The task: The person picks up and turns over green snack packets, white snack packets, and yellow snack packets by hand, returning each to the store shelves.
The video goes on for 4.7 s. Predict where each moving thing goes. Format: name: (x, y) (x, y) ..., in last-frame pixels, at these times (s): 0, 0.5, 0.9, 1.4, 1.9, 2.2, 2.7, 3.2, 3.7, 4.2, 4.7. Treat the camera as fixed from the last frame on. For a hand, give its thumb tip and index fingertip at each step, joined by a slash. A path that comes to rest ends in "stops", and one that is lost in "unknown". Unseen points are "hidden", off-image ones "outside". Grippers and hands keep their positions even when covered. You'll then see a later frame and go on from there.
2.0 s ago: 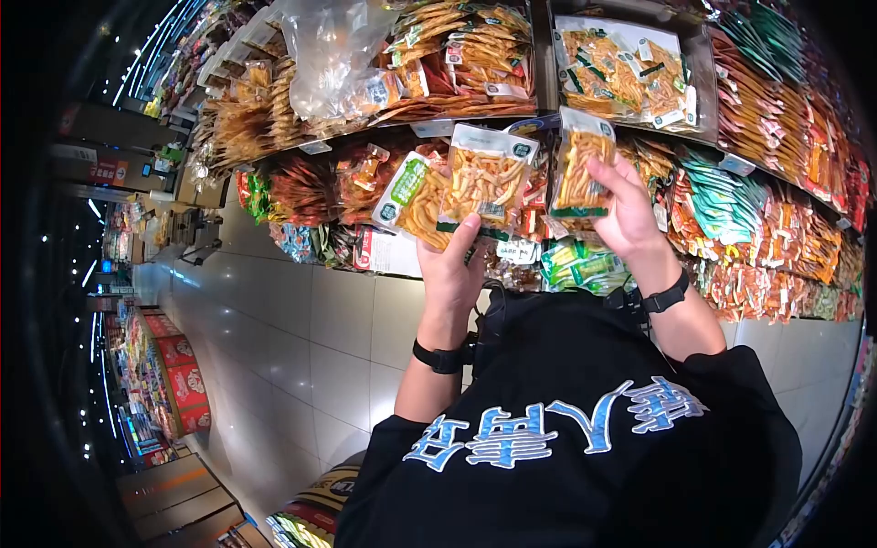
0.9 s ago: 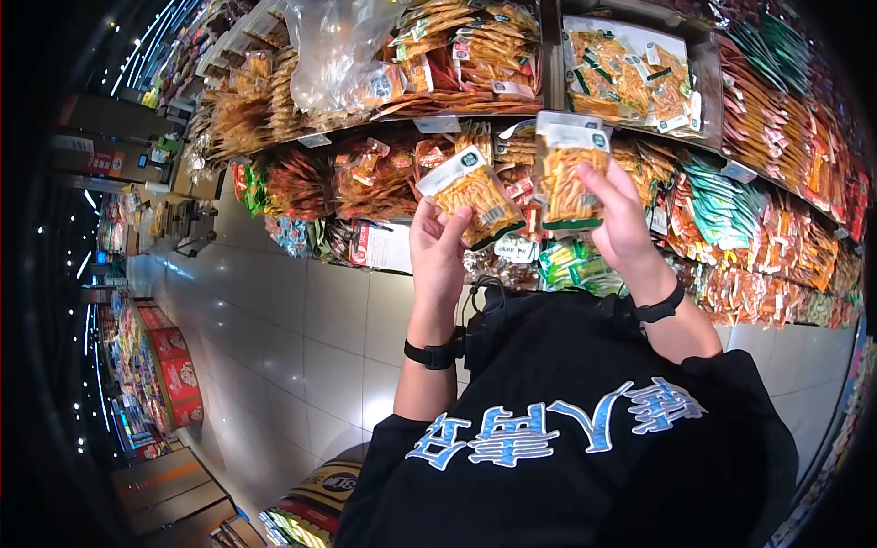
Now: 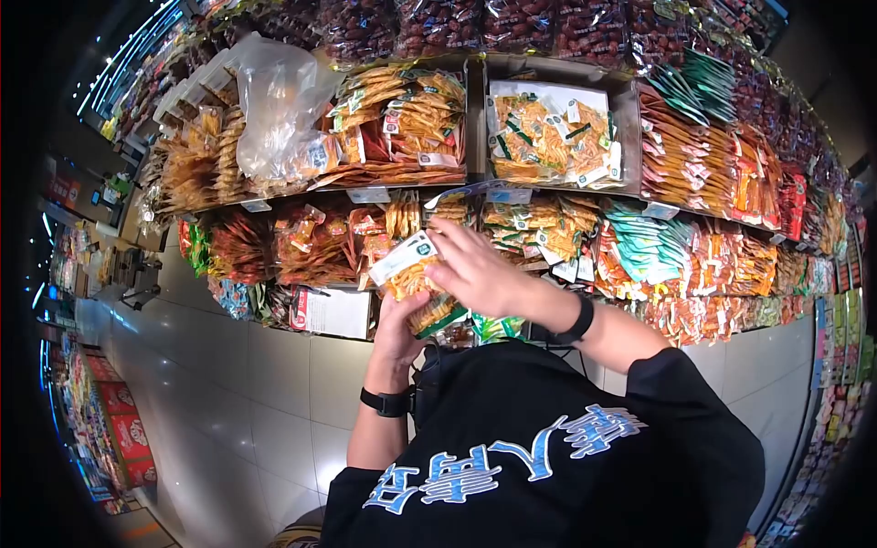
bunch of yellow snack packets: (415, 284) (402, 286) (392, 293) (410, 284) (413, 288) (412, 292) (413, 296) (413, 299) (413, 302) (405, 319) (371, 341)
green-and-white snack packets: hidden hidden hidden (563, 98) hidden hidden hidden hidden hidden (578, 101) (365, 368)
left hand: (426, 293)/(425, 257) (415, 295)/(420, 267) (404, 299)/(409, 272) (423, 292)/(427, 265) (426, 293)/(433, 273) (427, 296)/(434, 276) (425, 300)/(432, 279) unknown
right hand: (433, 270)/(435, 232) (521, 142)/(539, 112) (544, 111)/(546, 103) (578, 88)/(571, 79) (541, 169)/(523, 140) (521, 150)/(526, 126) (521, 172)/(527, 130) (534, 162)/(526, 130) (509, 160)/(520, 121) (579, 92)/(585, 82) (386, 375)/(363, 373)

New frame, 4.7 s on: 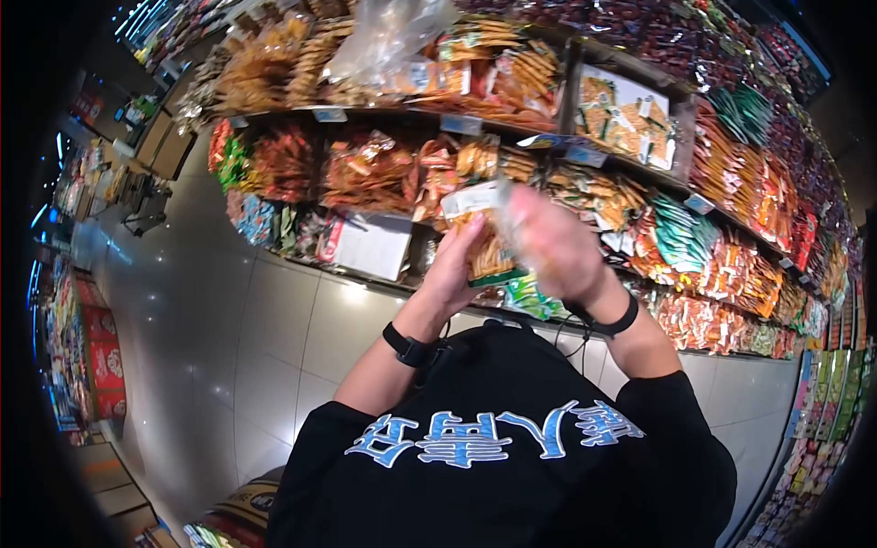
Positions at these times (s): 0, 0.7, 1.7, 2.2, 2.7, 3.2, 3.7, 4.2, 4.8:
bunch of yellow snack packets: (481, 233) (355, 311) (452, 276) (570, 284) (562, 252) (486, 179) (490, 148) (500, 147) (582, 184)
green-and-white snack packets: (515, 230) (349, 359) (565, 272) (588, 311) (575, 265) (485, 178) (485, 132) (511, 132) hidden
left hand: (477, 216)/(499, 211) (331, 314)/(362, 297) (442, 287)/(441, 256) (552, 262)/(594, 252) (558, 235)/(584, 226) (465, 149)/(499, 152) (446, 141)/(495, 131) (482, 150)/(492, 129) (576, 162)/(575, 163)
right hand: (528, 246)/(523, 229) (356, 361)/(338, 351) (557, 286)/(568, 255) (589, 336)/(607, 316) (590, 285)/(585, 270) (497, 211)/(474, 184) (471, 164)/(492, 118) (518, 139)/(559, 114) (593, 185)/(595, 165)

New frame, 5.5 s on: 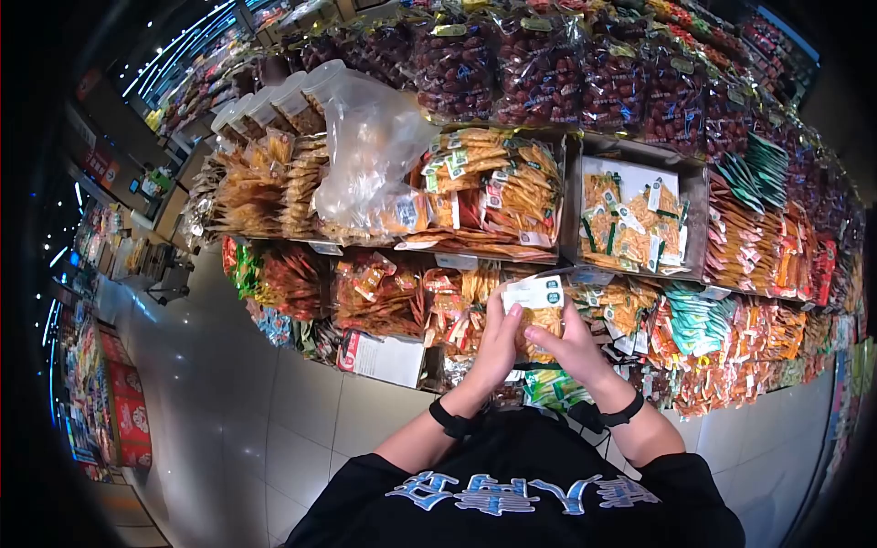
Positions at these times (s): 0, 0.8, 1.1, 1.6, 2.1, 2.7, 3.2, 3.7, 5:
bunch of yellow snack packets: (536, 318) (494, 111) (453, 136) (452, 162) (440, 168) (454, 153) stops
bunch of white-topped snack packets: (602, 203) (602, 203) (602, 203) (602, 203) (602, 203) (602, 203) (602, 203) (607, 209) (545, 331)
left hand: (514, 305)/(515, 286) (427, 293)/(440, 277) (402, 291)/(411, 277) (409, 293)/(417, 281) (407, 299)/(416, 289) (415, 306)/(423, 297) (438, 315)/(446, 308) (423, 315)/(432, 309) (489, 301)/(544, 338)
right hand: (528, 331)/(538, 294) (472, 137)/(493, 86) (448, 155)/(442, 120) (433, 169)/(435, 126) (421, 164)/(426, 135) (611, 137)/(624, 120) (595, 231)/(596, 171) (600, 223)/(595, 187) (566, 329)/(550, 312)

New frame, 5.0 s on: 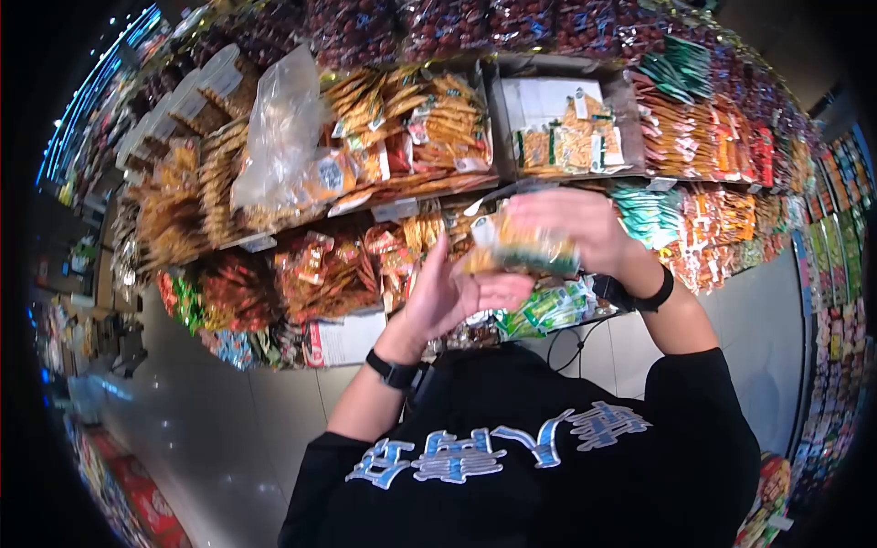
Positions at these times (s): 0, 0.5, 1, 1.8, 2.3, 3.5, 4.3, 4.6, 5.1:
bunch of white-topped snack packets: (518, 241) (620, 279) (642, 255) (633, 289) (635, 284) (600, 291) (609, 303) (563, 334) (488, 445)
left hand: (446, 231)/(515, 254) (596, 286)/(592, 254) (621, 276)/(604, 241) (616, 279)/(624, 261) (625, 282)/(619, 263) (599, 299)/(588, 269) (601, 316)/(575, 289) (568, 345)/(545, 328) (485, 455)/(466, 429)
right hand: (538, 235)/(518, 219) (653, 269)/(647, 257) (671, 252)/(660, 224) (654, 319)/(658, 295) (658, 271)/(650, 246) (675, 274)/(678, 266) (627, 296)/(614, 276) (572, 330)/(568, 302) (500, 457)/(495, 422)

